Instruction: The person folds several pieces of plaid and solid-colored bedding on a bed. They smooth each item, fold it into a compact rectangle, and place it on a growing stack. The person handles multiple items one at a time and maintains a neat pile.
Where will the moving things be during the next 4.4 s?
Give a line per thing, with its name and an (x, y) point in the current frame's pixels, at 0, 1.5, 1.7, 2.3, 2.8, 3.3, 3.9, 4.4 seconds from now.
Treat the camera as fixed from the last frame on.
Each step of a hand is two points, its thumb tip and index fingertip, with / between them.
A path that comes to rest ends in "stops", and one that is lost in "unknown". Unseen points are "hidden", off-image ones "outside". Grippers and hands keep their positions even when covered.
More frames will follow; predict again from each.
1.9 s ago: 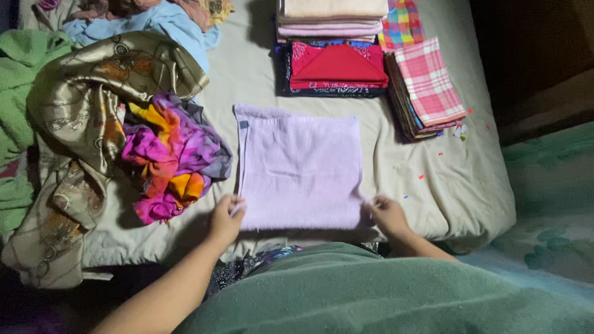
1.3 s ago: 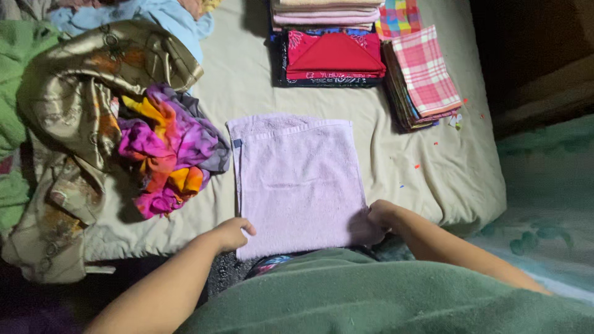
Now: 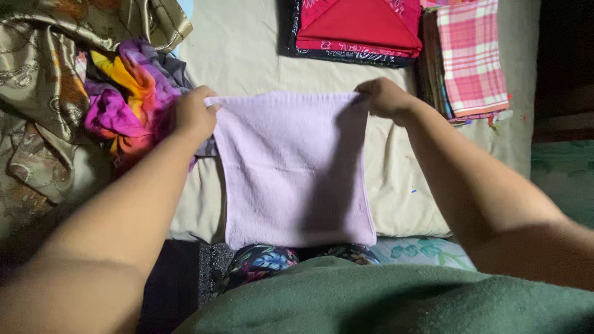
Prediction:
lavender hand towel: (295, 169) (299, 148) (299, 148) (303, 157) (302, 106) (295, 100) (307, 106) (324, 90)
left hand: (220, 108)/(217, 101) (300, 171)/(295, 139) (263, 192)/(251, 159) (234, 221)/(231, 222) (227, 57)/(231, 73) (286, 101)/(270, 75) (255, 118)/(232, 87) (305, 70)/outside
right hand: (357, 109)/(357, 96) (318, 160)/(310, 133) (343, 164)/(346, 139) (363, 200)/(370, 204) (379, 69)/(374, 79) (299, 103)/(301, 76) (351, 114)/(384, 106) (350, 101)/(332, 73)

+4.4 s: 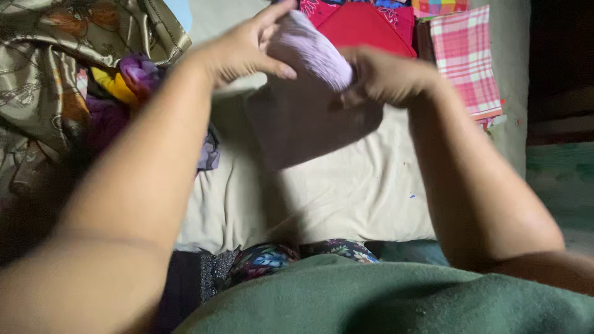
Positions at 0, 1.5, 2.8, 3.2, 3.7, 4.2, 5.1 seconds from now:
lavender hand towel: (311, 97) (308, 134) (305, 124) (307, 114) outside outside outside
left hand: (290, 78)/outside (281, 148)/(280, 123) (288, 143)/(260, 120) (288, 117)/(285, 120) outside outside outside
right hand: (337, 109)/(318, 81) (341, 142)/(357, 121) (328, 138)/(350, 119) (333, 109)/(335, 127) outside outside outside

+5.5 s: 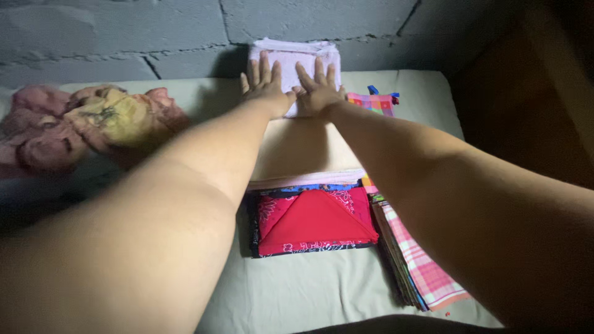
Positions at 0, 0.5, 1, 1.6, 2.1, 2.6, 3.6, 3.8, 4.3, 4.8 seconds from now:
lavender hand towel: (293, 72) (285, 97) stops
gold patterned satin scarf: (6, 285) (6, 285) (6, 285) (6, 285) (6, 285) (6, 285) (159, 250) (86, 287) stops
left hand: (297, 91)/(276, 59) (244, 204)/(234, 173) (124, 294)/(47, 314) (67, 299)/(45, 297) (55, 296)/(56, 292) (58, 294)/(63, 291) (76, 214)/(85, 210) (186, 255)/(200, 250) (158, 325)/(175, 310) (183, 275)/(196, 270)
right hand: (294, 89)/(298, 65) (277, 184)/(279, 157) (248, 314)/(241, 302) outside outside/(270, 328) outside/(266, 328) outside/(277, 327) (254, 320)/(250, 298) (293, 294)/(288, 287) (322, 329)/(319, 273)

